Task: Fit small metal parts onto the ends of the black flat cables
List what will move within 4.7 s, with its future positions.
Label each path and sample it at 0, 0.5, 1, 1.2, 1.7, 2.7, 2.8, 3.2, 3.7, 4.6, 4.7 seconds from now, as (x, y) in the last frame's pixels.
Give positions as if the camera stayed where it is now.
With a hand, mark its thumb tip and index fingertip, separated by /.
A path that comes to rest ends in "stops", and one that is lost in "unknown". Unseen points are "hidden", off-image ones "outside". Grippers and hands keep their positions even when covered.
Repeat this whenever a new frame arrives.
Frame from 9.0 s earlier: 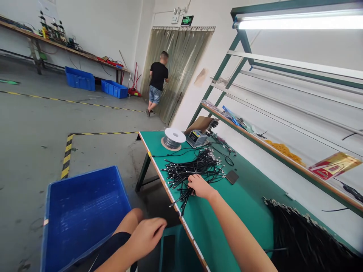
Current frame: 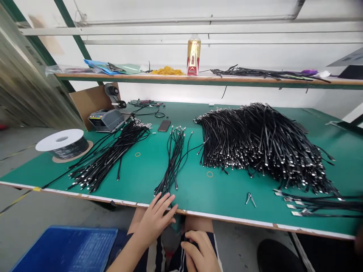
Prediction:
left hand: (173, 216)/(179, 207) (182, 196)/(179, 198) (163, 216)/(163, 199) (163, 210)/(157, 184) (171, 208)/(172, 180) (170, 198)/(175, 182) (172, 199)/(175, 183) (175, 201)/(174, 181) (174, 198)/(171, 179) (169, 197)/(173, 184) (169, 197)/(173, 184)
right hand: (191, 251)/(182, 246) (188, 257)/(180, 257) unknown

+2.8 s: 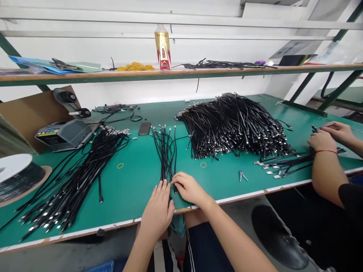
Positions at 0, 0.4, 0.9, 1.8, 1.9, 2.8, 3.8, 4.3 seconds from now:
small bundle of black flat cables: (167, 161) (167, 161) (167, 161) (167, 161) (167, 161) (167, 161) (168, 165) (155, 164)
left hand: (173, 202)/(172, 184) (177, 202)/(171, 182) (175, 200)/(167, 181) (169, 201)/(171, 186) (169, 201)/(170, 186) (171, 203)/(170, 190) (164, 178)/(163, 176) (159, 168)/(159, 170)
right hand: (176, 183)/(170, 185) (177, 185)/(168, 187) (171, 193)/(168, 190) (177, 190)/(169, 189) (177, 191)/(169, 189) (174, 194)/(168, 194) (171, 189)/(166, 190) (195, 179)/(191, 172)

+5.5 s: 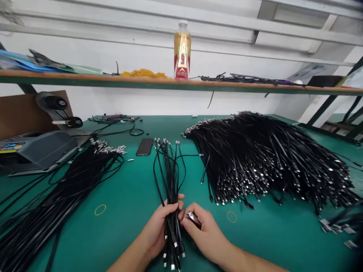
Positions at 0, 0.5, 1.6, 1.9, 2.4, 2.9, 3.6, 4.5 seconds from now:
metal nail clipper: (194, 219) (194, 220) (199, 205) (189, 210) (196, 208) (197, 200) (195, 203) (197, 215)
left hand: (179, 202)/(182, 198) (182, 199)/(181, 200) (185, 204)/(181, 189) (183, 205)/(181, 188) (185, 205)/(183, 189) (189, 207)/(187, 192) (189, 206)/(186, 192) (187, 206)/(183, 192)
right hand: (182, 217)/(184, 221) (181, 224)/(186, 225) (190, 207)/(196, 204) (187, 208)/(188, 211) (187, 212)/(191, 214) (186, 210)/(197, 209) (184, 212)/(195, 212) (194, 215)/(197, 220)

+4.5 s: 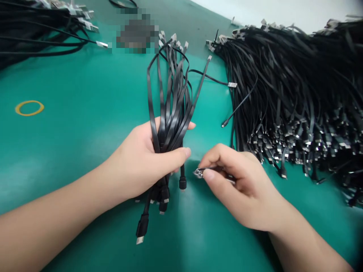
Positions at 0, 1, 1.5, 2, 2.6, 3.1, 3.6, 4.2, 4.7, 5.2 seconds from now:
small bundle of black flat cables: (167, 132) (167, 133) (168, 132) (168, 131) (168, 131) (168, 131) (168, 132) (161, 129) (153, 124) (164, 133)
metal nail clipper: (211, 174) (198, 173) (198, 172) (197, 173) (195, 172) (195, 174) (202, 159) (191, 184) (211, 164) (212, 175)
left hand: (195, 152)/(191, 127) (189, 149)/(192, 128) (188, 150)/(190, 128) (188, 149)/(190, 128) (189, 149)/(189, 128) (189, 149)/(189, 128) (189, 149)/(189, 127) (189, 144)/(182, 128) (179, 127)/(166, 150) (183, 143)/(183, 138)
right hand: (204, 171)/(206, 177) (195, 179)/(198, 181) (194, 180)/(198, 183) (193, 179)/(196, 182) (193, 178)/(194, 181) (193, 177)/(194, 181) (199, 158)/(195, 160) (183, 184)/(187, 188) (205, 166)/(210, 173) (190, 172)/(200, 180)

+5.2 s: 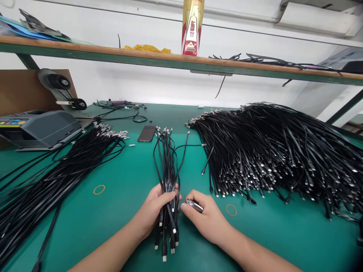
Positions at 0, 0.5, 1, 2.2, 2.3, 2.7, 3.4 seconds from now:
metal nail clipper: (195, 205) (195, 204) (193, 205) (208, 182) (209, 182) (205, 188) (192, 203)
single black flat cable: hidden hidden hidden (200, 169) (201, 168) (194, 173) (190, 175)
left hand: (177, 190)/(178, 187) (178, 202)/(182, 189) (183, 197)/(183, 187) (189, 206)/(181, 192) (189, 204)/(182, 192) (182, 193)/(181, 190) (186, 198)/(176, 201)
right hand: (182, 205)/(190, 211) (183, 203)/(184, 208) (183, 204)/(185, 203) (197, 180)/(201, 185) (198, 180)/(202, 185) (193, 188)/(200, 194) (179, 215)/(187, 210)

